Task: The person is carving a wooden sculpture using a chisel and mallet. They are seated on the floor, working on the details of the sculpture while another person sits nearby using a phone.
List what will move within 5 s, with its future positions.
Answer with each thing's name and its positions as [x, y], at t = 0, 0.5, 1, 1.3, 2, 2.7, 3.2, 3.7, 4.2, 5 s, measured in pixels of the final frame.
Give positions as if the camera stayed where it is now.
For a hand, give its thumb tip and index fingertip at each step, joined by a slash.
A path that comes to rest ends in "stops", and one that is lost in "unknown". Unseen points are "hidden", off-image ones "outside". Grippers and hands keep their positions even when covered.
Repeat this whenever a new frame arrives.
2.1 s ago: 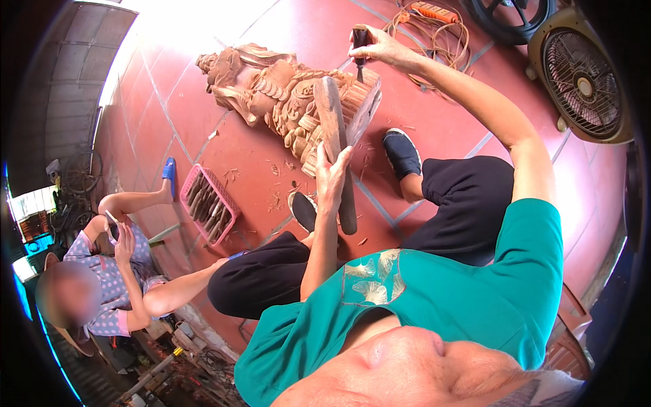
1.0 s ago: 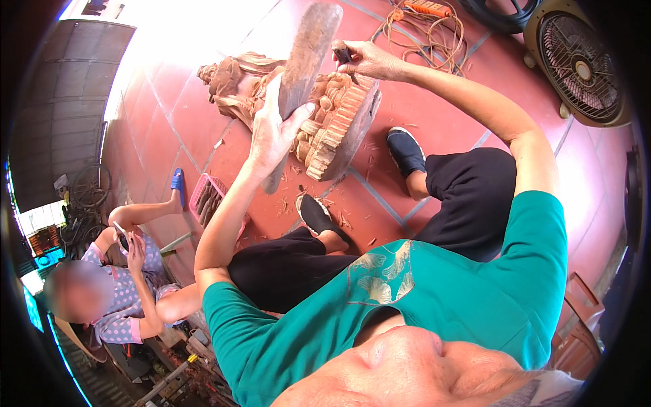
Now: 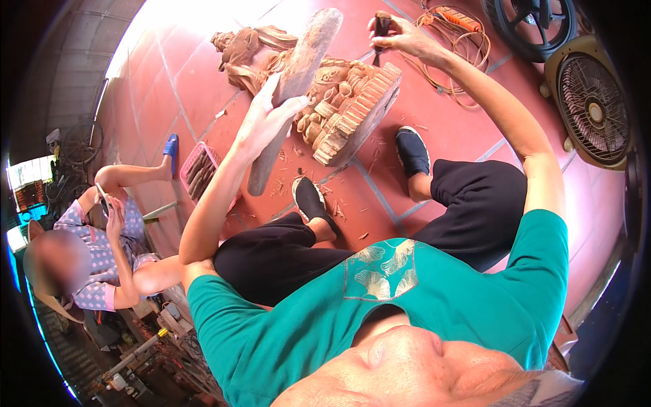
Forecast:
long wooden mallet: [290, 94] [278, 103] [280, 92] [281, 91] [291, 96] [304, 100] [291, 99] [295, 89] [298, 88] [286, 102]
dark metal chisel: [379, 37] [342, 66] [339, 73] [341, 71] [355, 59] [359, 60] [363, 55] [361, 57] [359, 58] [349, 60]
left hand: [305, 101]/[298, 79] [288, 117]/[279, 91] [298, 105]/[280, 77] [300, 103]/[280, 77] [306, 103]/[291, 76] [321, 106]/[306, 83] [307, 99]/[295, 75] [315, 95]/[297, 61] [320, 91]/[305, 61] [305, 107]/[293, 78]
right hand: [372, 42]/[367, 30] [342, 74]/[328, 63] [336, 82]/[326, 73] [336, 80]/[324, 70] [350, 67]/[341, 59] [354, 69]/[344, 61] [359, 59]/[352, 51] [359, 65]/[349, 57] [357, 66]/[347, 58] [346, 68]/[338, 59]

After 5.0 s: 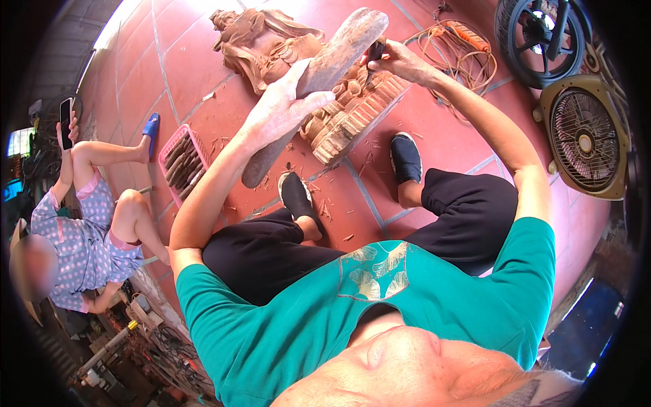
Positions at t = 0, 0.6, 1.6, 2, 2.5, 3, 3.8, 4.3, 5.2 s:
long wooden mallet: [310, 86] [314, 77] [319, 85] [327, 81] [312, 85] [310, 88] [325, 97] stops
dark metal chisel: [373, 57] [365, 64] [375, 60] [378, 61] [371, 59] [349, 78] [367, 79] stops
left hand: [331, 96]/[320, 63] [336, 89]/[318, 53] [344, 88]/[329, 54] [350, 90]/[333, 59] [332, 90]/[321, 65] [330, 97]/[309, 64] [339, 112]/[320, 85] stops
right hand: [369, 64]/[362, 53] [360, 72]/[355, 59] [371, 65]/[365, 56] [370, 65]/[365, 56] [366, 68]/[359, 57] [353, 89]/[349, 78] [358, 88]/[354, 80] stops

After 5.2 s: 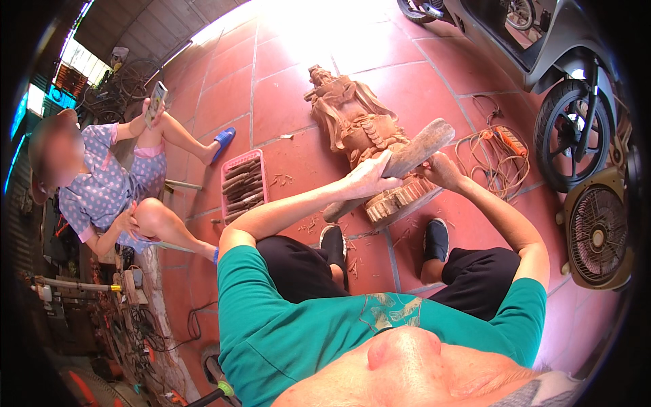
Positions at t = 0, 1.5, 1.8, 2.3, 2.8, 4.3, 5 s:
long wooden mallet: [392, 168] [380, 147] [383, 150] [381, 144] [385, 144] [388, 149] [394, 144]
dark metal chisel: [426, 166] [430, 143] [423, 146] [417, 149] [417, 147] [437, 144] [437, 146]
left hand: [400, 183]/[392, 157] [390, 160]/[384, 144] [392, 165]/[386, 146] [391, 159]/[387, 139] [395, 161]/[387, 144] [397, 162]/[388, 147] [403, 158]/[396, 139]
right hand: [417, 170]/[417, 162] [424, 145]/[424, 129] [418, 150]/[415, 134] [415, 153]/[414, 145] [413, 153]/[412, 140] [433, 143]/[432, 138] [434, 146]/[432, 140]

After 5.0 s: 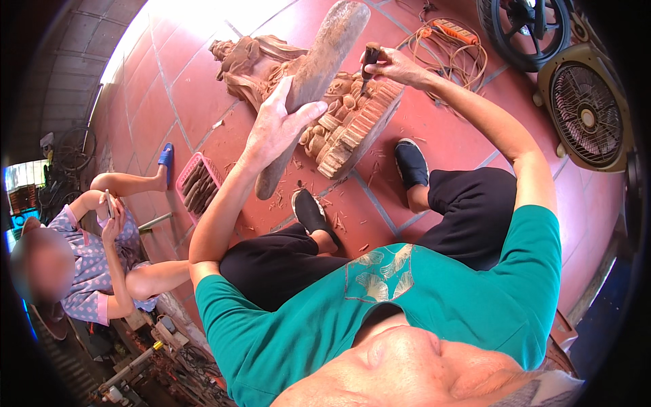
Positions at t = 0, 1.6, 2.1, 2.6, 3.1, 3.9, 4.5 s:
long wooden mallet: [307, 92] [307, 113] [304, 110] [293, 100] [296, 105] [310, 111] [302, 107]
dark metal chisel: [368, 66] [365, 69] [361, 68] [355, 68] [353, 71] [349, 79] [354, 67]
left hand: [323, 104]/[309, 85] [332, 115]/[309, 100] [328, 111]/[306, 98] [308, 106]/[300, 93] [311, 106]/[304, 95] [320, 122]/[307, 105] [315, 119]/[303, 104]
right hand: [365, 67]/[360, 62] [363, 76]/[357, 68] [359, 76]/[349, 63] [352, 73]/[347, 60] [352, 78]/[340, 63] [343, 93]/[351, 80] [351, 76]/[346, 63]

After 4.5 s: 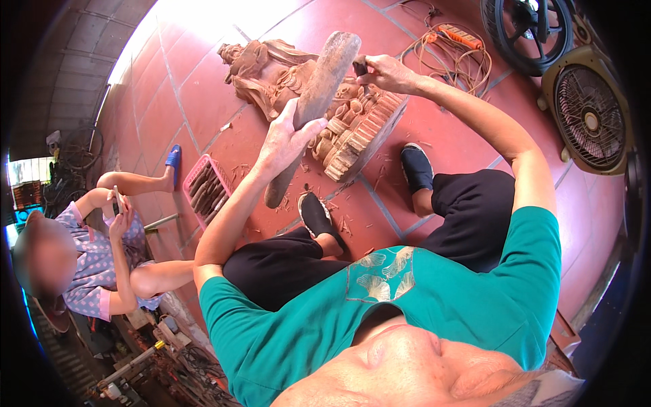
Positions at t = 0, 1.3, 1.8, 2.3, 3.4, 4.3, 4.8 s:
long wooden mallet: [310, 110] [316, 104] [320, 98] [323, 113] stops
dark metal chisel: [361, 71] [370, 69] [370, 71] [376, 71] stops
left hand: [323, 121]/[312, 107] [332, 113]/[316, 102] [338, 108]/[319, 93] [340, 119]/[317, 106] stops
right hand: [359, 80]/[354, 68] [367, 73]/[359, 59] [370, 77]/[360, 64] [367, 79]/[362, 70] stops

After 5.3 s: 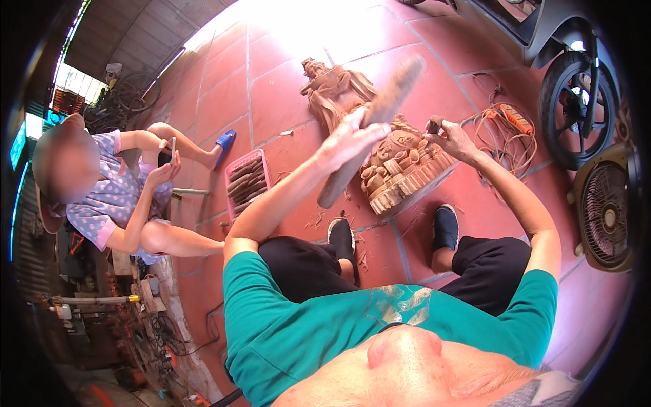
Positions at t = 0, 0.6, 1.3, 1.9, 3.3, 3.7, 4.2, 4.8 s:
long wooden mallet: [370, 128] [355, 136] [363, 169] [360, 167] [373, 145] [374, 141] [377, 139] [383, 140]
left hand: [388, 128]/[382, 125] [373, 131]/[369, 129] [378, 171]/[372, 168] [374, 169]/[368, 166] [384, 153]/[376, 148] [386, 150]/[376, 145] [387, 150]/[378, 145] [395, 151]/[382, 135]

